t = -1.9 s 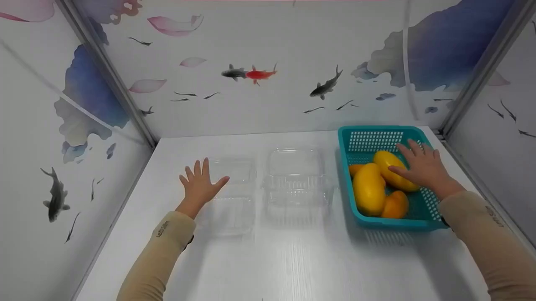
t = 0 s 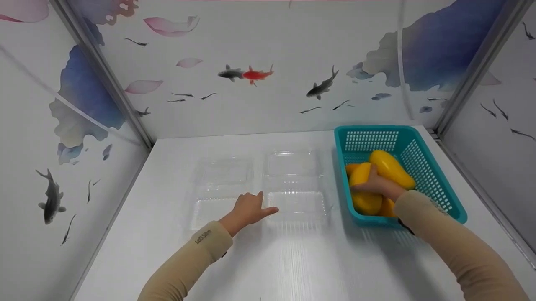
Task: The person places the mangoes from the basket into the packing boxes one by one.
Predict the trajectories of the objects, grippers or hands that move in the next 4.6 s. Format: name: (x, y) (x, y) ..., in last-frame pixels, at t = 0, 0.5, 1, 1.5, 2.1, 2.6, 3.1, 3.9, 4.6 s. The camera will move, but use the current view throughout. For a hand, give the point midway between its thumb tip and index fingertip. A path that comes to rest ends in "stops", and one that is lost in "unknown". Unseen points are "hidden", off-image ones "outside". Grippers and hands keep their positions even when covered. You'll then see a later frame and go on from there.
large yellow mango: (365, 189) (366, 190) (367, 187) (352, 166) (300, 179) (288, 200) (287, 204) stops
left hand: (274, 203) (272, 212) (273, 215) (274, 215) (274, 215) (275, 215) (278, 215) stops
right hand: (367, 177) (364, 181) (365, 175) (350, 158) (297, 175) (285, 196) (284, 199) (283, 200) (299, 164)

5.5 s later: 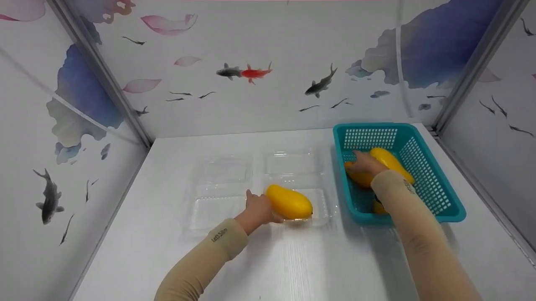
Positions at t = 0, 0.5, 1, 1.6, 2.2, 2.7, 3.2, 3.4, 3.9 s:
small orange mango: (360, 175) (360, 173) (359, 174) (361, 162) (344, 157) (310, 177) (305, 195) stops
right hand: (352, 162) (355, 169) (356, 169) (356, 157) (341, 151) (310, 173) (306, 193) stops

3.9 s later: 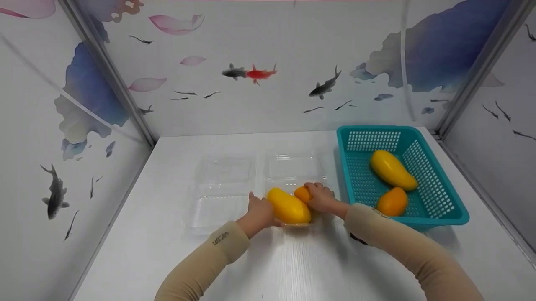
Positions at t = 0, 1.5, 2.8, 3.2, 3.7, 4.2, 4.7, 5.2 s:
clear plastic clamshell box: (295, 190) (289, 197) (293, 193) (295, 202) (295, 207) (296, 209) (296, 209) (297, 203)
left hand: (280, 217) (271, 225) (276, 221) (270, 220) (261, 223) (263, 221) (266, 223) (268, 216)
right hand: (307, 194) (323, 178) (331, 167) (336, 182) (338, 204) (339, 218) (338, 219) (338, 214)

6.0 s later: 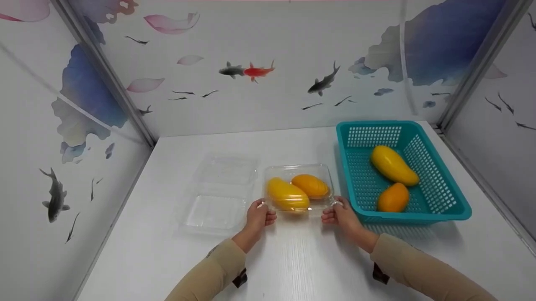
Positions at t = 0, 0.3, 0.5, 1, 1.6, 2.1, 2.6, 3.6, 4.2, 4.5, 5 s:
clear plastic clamshell box: (299, 190) (300, 189) (300, 189) (299, 189) (299, 189) (300, 180) (300, 160) (301, 155) stops
clear plastic clamshell box: (221, 195) (221, 195) (221, 195) (221, 195) (221, 195) (221, 195) (221, 195) (225, 194) (231, 196) (231, 199) (236, 202)
left hand: (270, 203) (270, 202) (271, 202) (270, 205) (295, 210) (298, 197) (302, 174) (204, 167) (204, 185) (206, 191) (209, 194)
right hand: (337, 202) (337, 202) (337, 201) (336, 208) (336, 214) (351, 204) stops

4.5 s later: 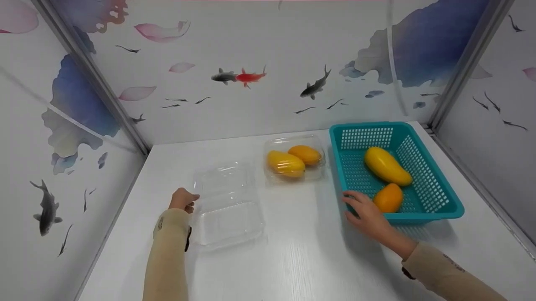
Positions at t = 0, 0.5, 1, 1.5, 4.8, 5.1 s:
small orange mango: (389, 198) (389, 198) (389, 198) (389, 198) (377, 186) (366, 167)
clear plastic clamshell box: (227, 205) (232, 208) (234, 203) (249, 205) (291, 202) (291, 202)
left hand: (202, 198) (205, 201) (205, 198) (222, 198) (266, 190) (265, 190)
right hand: (346, 206) (347, 206) (346, 206) (346, 206) (374, 183) (366, 165)

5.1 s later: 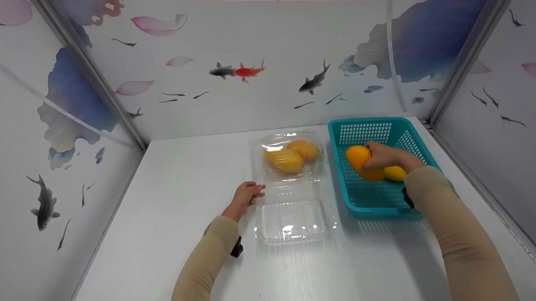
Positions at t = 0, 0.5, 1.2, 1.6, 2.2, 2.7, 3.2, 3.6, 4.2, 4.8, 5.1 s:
small orange mango: (364, 162) (320, 167) (278, 211) (272, 219) stops
large yellow mango: (390, 170) (390, 170) (390, 170) (390, 170) (390, 170) (390, 170) (390, 170) (390, 170) (378, 160) stops
right hand: (364, 160) (319, 165) (278, 208) (276, 213) (276, 210) (271, 210) (297, 156) (340, 133) (373, 143) (382, 155) (382, 162)

